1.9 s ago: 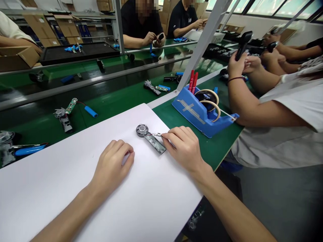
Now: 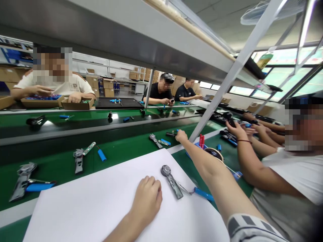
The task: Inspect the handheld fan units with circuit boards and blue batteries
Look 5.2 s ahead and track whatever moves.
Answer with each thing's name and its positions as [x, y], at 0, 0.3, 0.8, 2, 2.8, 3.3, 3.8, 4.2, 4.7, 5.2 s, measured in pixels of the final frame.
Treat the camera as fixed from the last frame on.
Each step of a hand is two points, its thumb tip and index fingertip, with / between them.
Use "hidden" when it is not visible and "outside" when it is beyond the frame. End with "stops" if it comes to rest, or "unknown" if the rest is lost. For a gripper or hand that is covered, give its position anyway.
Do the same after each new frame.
handheld fan unit with circuit board and blue battery: [173, 134] [172, 133] [172, 109] hidden hidden hidden hidden hidden hidden hidden
left hand: [156, 189]/[160, 193] [156, 190]/[159, 194] [149, 172]/[151, 173] [91, 138]/[81, 142] [81, 141]/[101, 130] [80, 141]/[105, 125] [80, 142]/[106, 126] [83, 142]/[108, 127] [80, 143]/[106, 127] [80, 141]/[104, 126]
right hand: [174, 134]/[177, 132] [169, 133]/[172, 132] [169, 115]/[172, 113] [108, 144]/[107, 160] [107, 151]/[106, 166] [104, 155]/[103, 169] [105, 156]/[106, 170] [105, 154]/[107, 170] [101, 156]/[99, 169] [102, 157]/[99, 169]

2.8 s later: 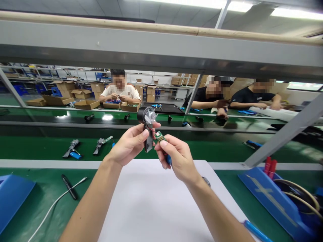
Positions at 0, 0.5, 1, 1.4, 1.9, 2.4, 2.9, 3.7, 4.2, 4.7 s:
left hand: [150, 129]/[158, 126] [151, 129]/[161, 123] [151, 129]/[162, 124] [151, 130]/[162, 124] [150, 130]/[161, 124] [150, 129]/[160, 124] [149, 130]/[158, 124] [157, 135]/[157, 129] [153, 129]/[158, 123] [149, 130]/[158, 123]
right hand: [161, 140]/[158, 149] [159, 141]/[156, 151] [159, 142]/[157, 153] [159, 141]/[158, 152] [158, 141]/[154, 150] [159, 142]/[153, 150] [160, 140]/[158, 147] [165, 133]/[159, 143] [157, 142]/[152, 149] [160, 142]/[156, 147]

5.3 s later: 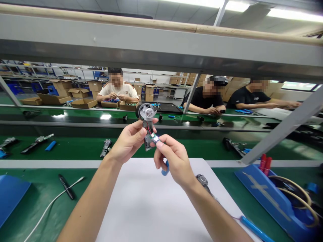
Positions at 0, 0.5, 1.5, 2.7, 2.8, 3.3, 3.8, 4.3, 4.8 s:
handheld fan unit with circuit board and blue battery: [148, 123] [148, 123] [145, 126] [157, 142] [159, 143] [163, 146] [161, 152] [164, 155] [150, 143]
left hand: [148, 128]/[157, 120] [149, 128]/[157, 121] [150, 122]/[151, 115] [162, 129]/[165, 126] [162, 130]/[166, 127] [164, 137]/[168, 130] [162, 138]/[163, 135] [166, 137]/[168, 136] [145, 121]/[153, 122]
right hand: [157, 141]/[155, 148] [157, 141]/[154, 148] [155, 140]/[154, 148] [161, 142]/[163, 128] [163, 142]/[165, 133] [169, 144]/[169, 138] [163, 146]/[166, 142] [166, 148]/[168, 143] [167, 142]/[152, 133]

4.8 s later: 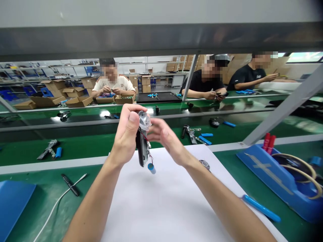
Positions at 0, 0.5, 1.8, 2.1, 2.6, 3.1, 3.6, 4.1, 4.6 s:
handheld fan unit with circuit board and blue battery: [143, 134] [132, 130] [152, 119] [155, 116] [155, 113] [153, 113] stops
left hand: [134, 111]/[145, 112] [114, 106]/[132, 106] [157, 117]/[160, 111] [156, 116]/[163, 116] [156, 117]/[162, 109] [156, 118]/[160, 109] stops
right hand: [161, 131]/[146, 125] [146, 141]/[148, 152] [164, 131]/[162, 141] [167, 129]/[165, 139] [167, 126]/[163, 136] [166, 126]/[163, 137] stops

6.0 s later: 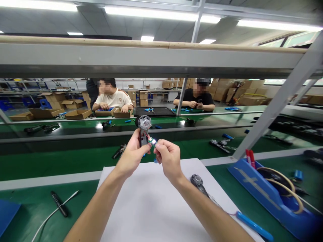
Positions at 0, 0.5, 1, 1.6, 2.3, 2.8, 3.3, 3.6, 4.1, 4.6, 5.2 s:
handheld fan unit with circuit board and blue battery: [144, 132] [129, 126] [135, 129] [139, 131] [147, 157] [127, 198] [136, 204] stops
handheld fan unit with circuit board and blue battery: [120, 151] [120, 151] [120, 151] [120, 151] [120, 151] [120, 151] [78, 157] [73, 147] [88, 129] [106, 122] [140, 127]
left hand: [154, 144]/[150, 132] [143, 134]/[136, 123] [148, 141]/[141, 128] [150, 146]/[143, 136] [148, 165]/[148, 163] [128, 201]/[125, 198] [87, 151]/[83, 148] [80, 150]/[77, 146] [83, 131]/[90, 128] [110, 128]/[112, 125] [136, 130]/[145, 128]
right hand: [156, 144]/[156, 154] [144, 148]/[143, 151] [152, 143]/[155, 155] [152, 147]/[154, 160] [154, 191]/[157, 176] [141, 203]/[143, 182] [150, 195]/[151, 185] [153, 191]/[155, 183] [99, 153]/[107, 140] [124, 138]/[121, 149] [150, 139]/[145, 153]

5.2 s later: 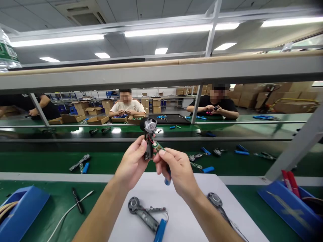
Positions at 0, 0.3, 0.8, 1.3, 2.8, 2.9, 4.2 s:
handheld fan unit with circuit board and blue battery: [149, 136] [148, 136] [146, 136] [144, 137] hidden [144, 138] [144, 157]
left hand: [147, 139]/[155, 137] [150, 141]/[155, 131] [150, 142]/[155, 133] [150, 143]/[154, 133] [147, 147]/[151, 145] [145, 147]/[149, 148] [102, 156]/[101, 157]

